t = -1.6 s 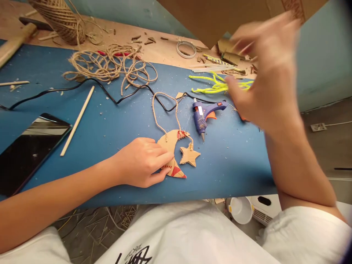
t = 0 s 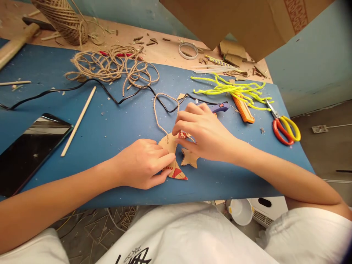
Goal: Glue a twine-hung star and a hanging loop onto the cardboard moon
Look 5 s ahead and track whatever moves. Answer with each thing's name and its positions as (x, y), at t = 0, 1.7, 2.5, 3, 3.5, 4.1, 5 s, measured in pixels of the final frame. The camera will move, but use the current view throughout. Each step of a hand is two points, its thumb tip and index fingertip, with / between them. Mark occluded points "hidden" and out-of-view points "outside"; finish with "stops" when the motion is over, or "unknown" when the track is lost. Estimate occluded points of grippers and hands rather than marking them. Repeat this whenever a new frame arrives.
black smartphone: (31, 153) (91, 172) (89, 170) (67, 162) (42, 154) (44, 150) (44, 150)
left hand: (170, 164)/(166, 166) (103, 179)/(116, 152) (107, 175)/(72, 141) unknown
right hand: (178, 134)/(177, 136) (235, 110)/(238, 103) (231, 114)/(232, 108) (250, 103)/(251, 109) (233, 111)/(234, 117) (219, 113)/(210, 104) (221, 116)/(218, 112)

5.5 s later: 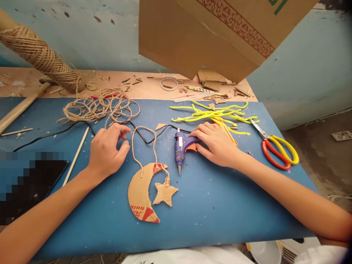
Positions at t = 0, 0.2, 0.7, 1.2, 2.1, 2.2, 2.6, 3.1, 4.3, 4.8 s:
blue hot glue gun: (183, 145) (183, 145) (183, 145) (183, 145) (183, 145) (183, 145) (183, 145) (182, 142) (153, 142) (151, 143)
long thin wooden stick: (76, 156) (76, 156) (76, 156) (66, 161) (89, 153) (92, 153) (106, 148) (106, 148) hidden hidden
left hand: (125, 140)/(129, 134) (126, 141)/(130, 137) (111, 118)/(112, 117) (83, 144)/(72, 148) (121, 143)/(118, 141) (127, 146)/(128, 144) (135, 163)/(135, 167) (135, 166)/(135, 170) (128, 149)/(127, 155) (129, 150)/(127, 156)
right hand: (194, 142)/(190, 139) (194, 140)/(190, 137) (196, 136)/(193, 133) (196, 137)/(193, 134) (201, 136)/(196, 133) (202, 135)/(196, 132) (202, 136)/(193, 132) (197, 145)/(187, 134) (163, 146)/(164, 135) (163, 146)/(165, 138)

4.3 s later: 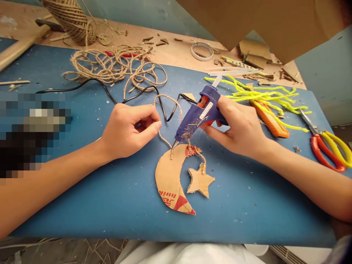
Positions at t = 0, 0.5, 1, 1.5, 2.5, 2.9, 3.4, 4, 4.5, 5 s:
right hand: (200, 124)/(200, 111) (200, 125)/(202, 115) (202, 124)/(204, 116) (202, 125)/(203, 115) (203, 125)/(201, 113) (203, 124)/(204, 115) (203, 124)/(205, 115) (205, 123)/(206, 115) (207, 123)/(208, 113) (207, 124)/(206, 112)

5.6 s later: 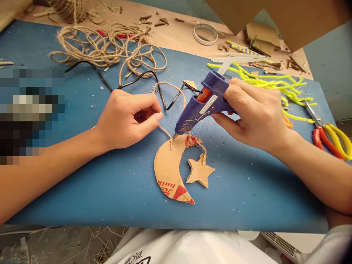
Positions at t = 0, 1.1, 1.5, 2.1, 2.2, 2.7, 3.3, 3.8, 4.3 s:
right hand: (210, 112)/(209, 101) (210, 114)/(207, 101) (209, 114)/(205, 101) (211, 114)/(206, 101) (211, 115)/(205, 102) (213, 111)/(207, 102) (219, 109)/(207, 99) stops

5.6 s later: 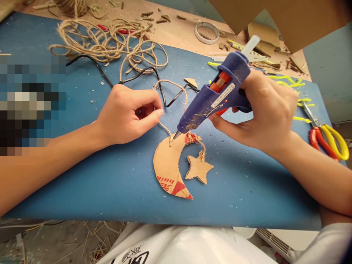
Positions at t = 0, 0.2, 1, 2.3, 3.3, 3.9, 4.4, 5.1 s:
blue hot glue gun: (216, 94) (213, 95) (206, 103) (204, 105) (215, 104) (207, 107) (205, 107) (204, 113)
right hand: (209, 116)/(217, 93) (210, 115)/(217, 93) (212, 113)/(210, 102) (212, 113)/(211, 100) (210, 118)/(215, 97) (210, 116)/(210, 103) (210, 117)/(209, 102) (209, 116)/(207, 104)

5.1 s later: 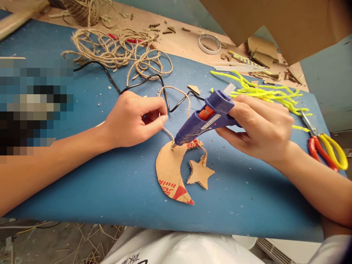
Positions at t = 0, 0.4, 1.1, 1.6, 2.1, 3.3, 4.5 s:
blue hot glue gun: (207, 120) (207, 121) (209, 118) (208, 119) (214, 107) (225, 107) (219, 114)
left hand: (164, 116)/(159, 123) (163, 117)/(158, 123) (164, 117)/(159, 122) (164, 117)/(158, 122) (164, 116)/(158, 122) (165, 117)/(165, 118) (166, 114)/(165, 118)
right hand: (212, 123)/(210, 111) (212, 127)/(208, 112) (213, 123)/(205, 109) (216, 124)/(207, 112) (213, 122)/(215, 108) (233, 110)/(221, 98) (248, 101)/(241, 93)

